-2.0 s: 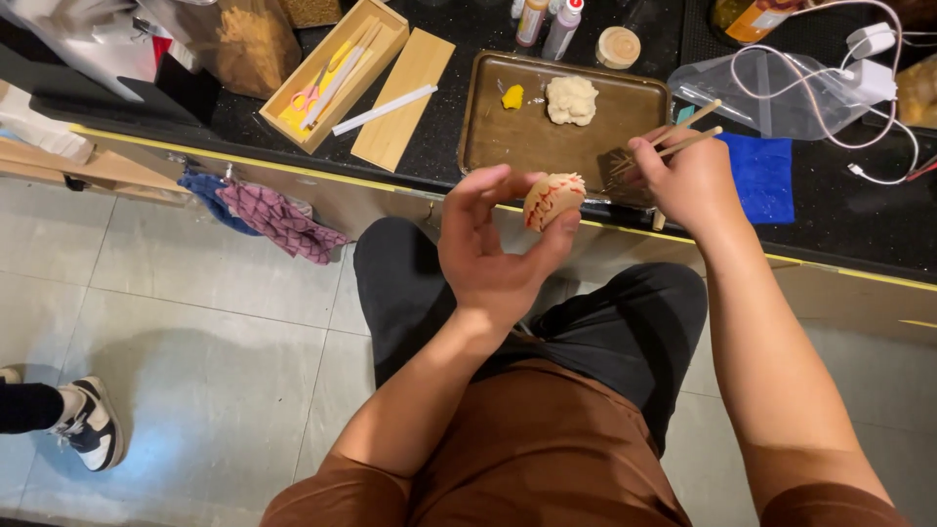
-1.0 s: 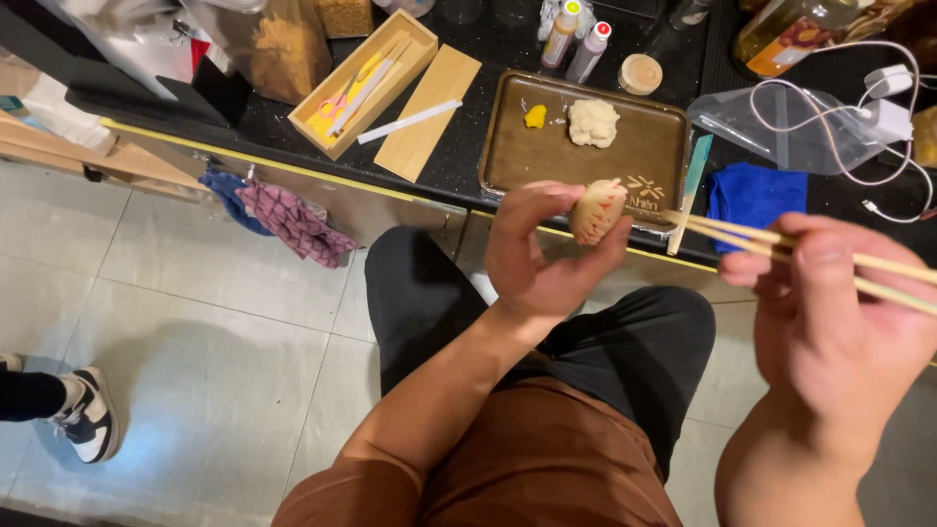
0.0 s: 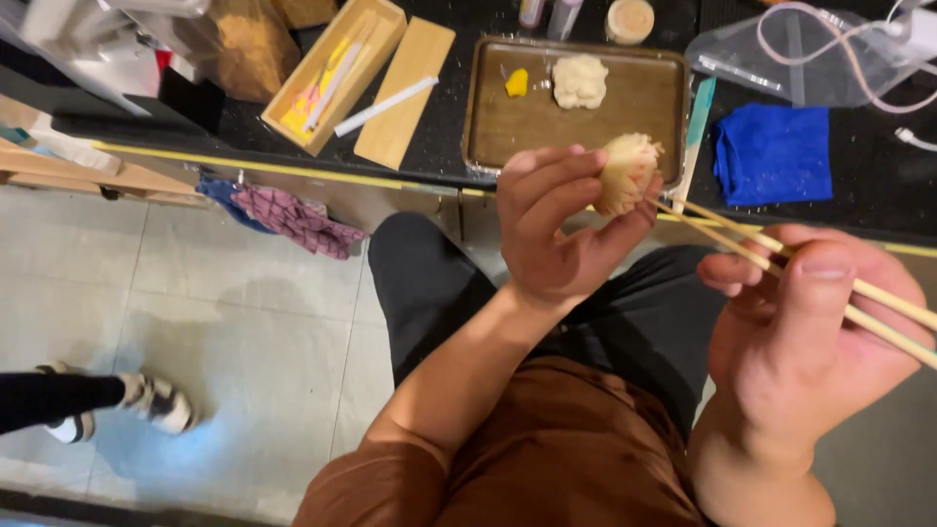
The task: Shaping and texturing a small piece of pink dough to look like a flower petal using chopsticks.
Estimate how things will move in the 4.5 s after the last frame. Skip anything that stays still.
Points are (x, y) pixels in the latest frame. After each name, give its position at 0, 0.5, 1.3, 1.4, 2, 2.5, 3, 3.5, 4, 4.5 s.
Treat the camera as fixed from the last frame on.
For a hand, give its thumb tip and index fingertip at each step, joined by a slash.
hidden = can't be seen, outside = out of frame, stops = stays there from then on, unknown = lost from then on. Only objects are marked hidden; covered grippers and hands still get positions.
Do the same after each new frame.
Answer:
pink flower-shaped dough piece: (627, 173) (627, 180) (627, 188) (629, 190) (626, 190) (626, 186) (624, 192) stops
pair of wooden chopsticks: (798, 275) (794, 276) (800, 279) (800, 280) (799, 285) (805, 286) (807, 292) (808, 297) stops
left hand: (653, 197)/(595, 189) (650, 210)/(593, 200) (653, 207)/(595, 210) (653, 212)/(594, 211) (648, 218)/(593, 217) (647, 212)/(591, 213) (646, 217)/(590, 218) (647, 218)/(587, 216) (646, 222)/(585, 218) (645, 209)/(581, 215)
right hand: (831, 246)/(803, 251) (812, 253)/(810, 250) (805, 251)/(806, 249) (808, 253)/(804, 251) (804, 251)/(796, 253) (799, 245)/(762, 251) (795, 243)/(754, 253) (797, 242)/(748, 257) (807, 240)/(754, 258) (811, 251)/(764, 264)

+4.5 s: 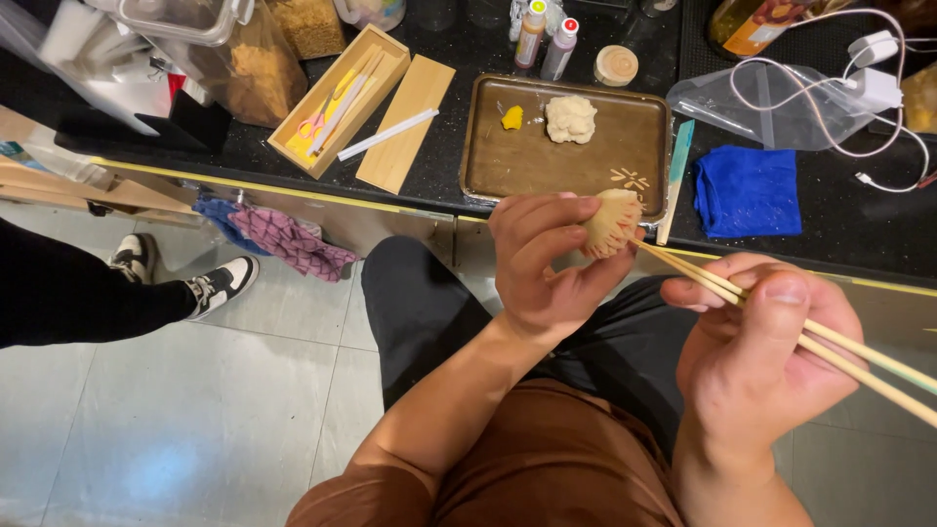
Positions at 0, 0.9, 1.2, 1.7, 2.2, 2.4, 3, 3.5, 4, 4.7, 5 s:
pink flower-shaped dough piece: (612, 222) (591, 220) (580, 214) (574, 192) (589, 209) (589, 205) (597, 209) (595, 212) (595, 212) (577, 218) (579, 222)
pair of wooden chopsticks: (788, 322) (774, 328) (780, 326) (816, 274) (896, 278) (853, 256) (823, 195) (824, 203) (847, 205) (855, 200) (840, 203)
left hand: (635, 237)/(578, 240) (616, 232)/(558, 226) (599, 225)/(534, 195) (566, 193)/(552, 168) (599, 214)/(567, 191) (591, 210)/(566, 185) (603, 215)/(575, 193) (598, 220)/(573, 196) (596, 221)/(570, 194) (567, 213)/(562, 201) (568, 215)/(565, 210)
right hand: (785, 278)/(743, 290) (751, 274)/(714, 280) (782, 280)/(715, 285) (831, 252)/(800, 256) (870, 237)/(862, 249) (834, 228)/(827, 238) (799, 176)/(792, 189) (798, 186)/(796, 193) (823, 181)/(829, 199) stops

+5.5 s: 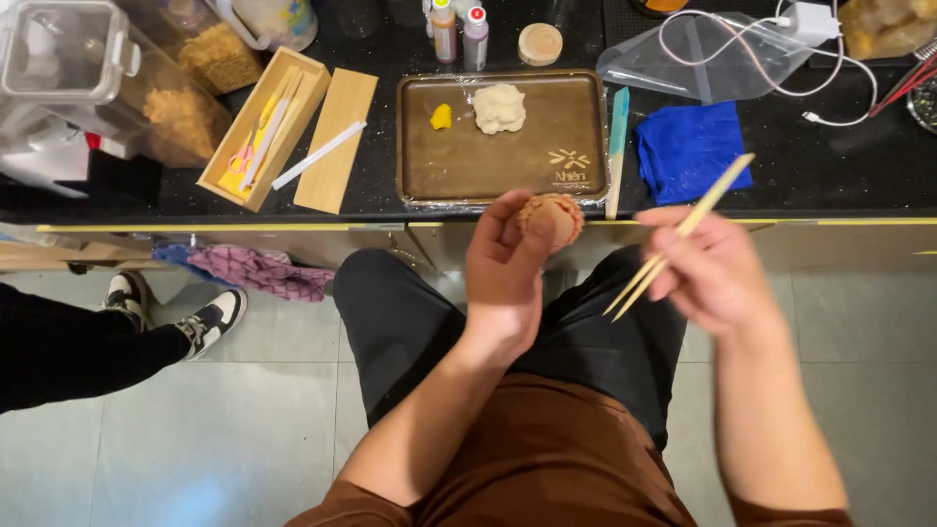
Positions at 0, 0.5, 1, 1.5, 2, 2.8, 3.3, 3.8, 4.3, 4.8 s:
pink flower-shaped dough piece: (550, 220) (546, 228) (546, 231) (525, 230) (547, 239) (549, 251) (546, 252) (544, 253) stops
pair of wooden chopsticks: (681, 234) (590, 267) (605, 264) (674, 238) (730, 356) (713, 377) (709, 379) stops
left hand: (541, 224)/(528, 200) (543, 230)/(523, 202) (541, 235)/(519, 211) (535, 240)/(484, 214) (576, 254)/(516, 234) (574, 258)/(510, 239) (575, 259)/(510, 241) (566, 258)/(505, 239) (571, 266)/(506, 245) (568, 265)/(499, 248)
right hand: (655, 239)/(642, 219) (573, 270)/(556, 240) (598, 252)/(566, 230) (662, 232)/(633, 224) (721, 363)/(731, 317) (685, 361)/(698, 326) (672, 359)/(687, 325) (667, 360)/(686, 333) (677, 362)/(695, 336) (665, 360)/(686, 337)

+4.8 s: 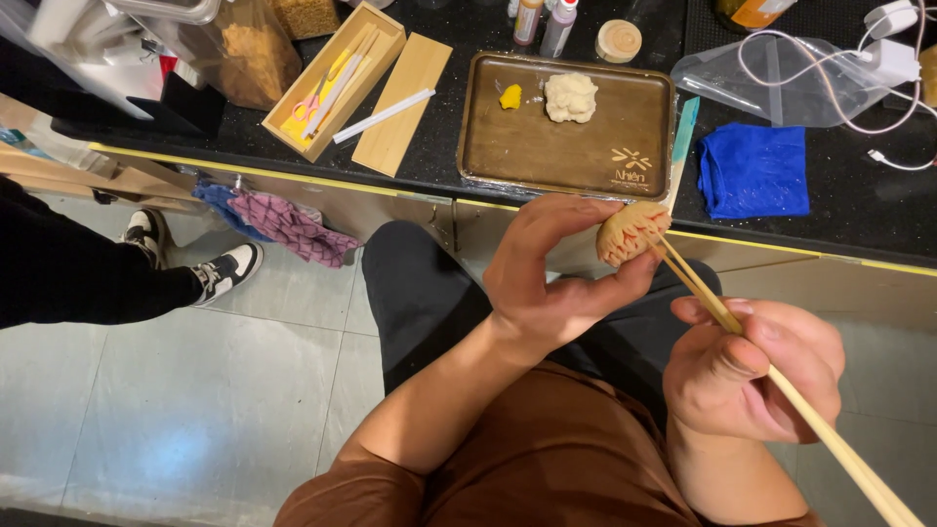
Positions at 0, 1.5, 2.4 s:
pink flower-shaped dough piece: (632, 233) (575, 228) (496, 178)
pair of wooden chopsticks: (782, 381) (716, 219) (674, 131)
left hand: (657, 246)/(599, 216) (568, 241)/(549, 172) (493, 175)/(465, 161)
right hand: (745, 352)/(764, 335) (634, 225)/(643, 227) (632, 139)/(638, 144)

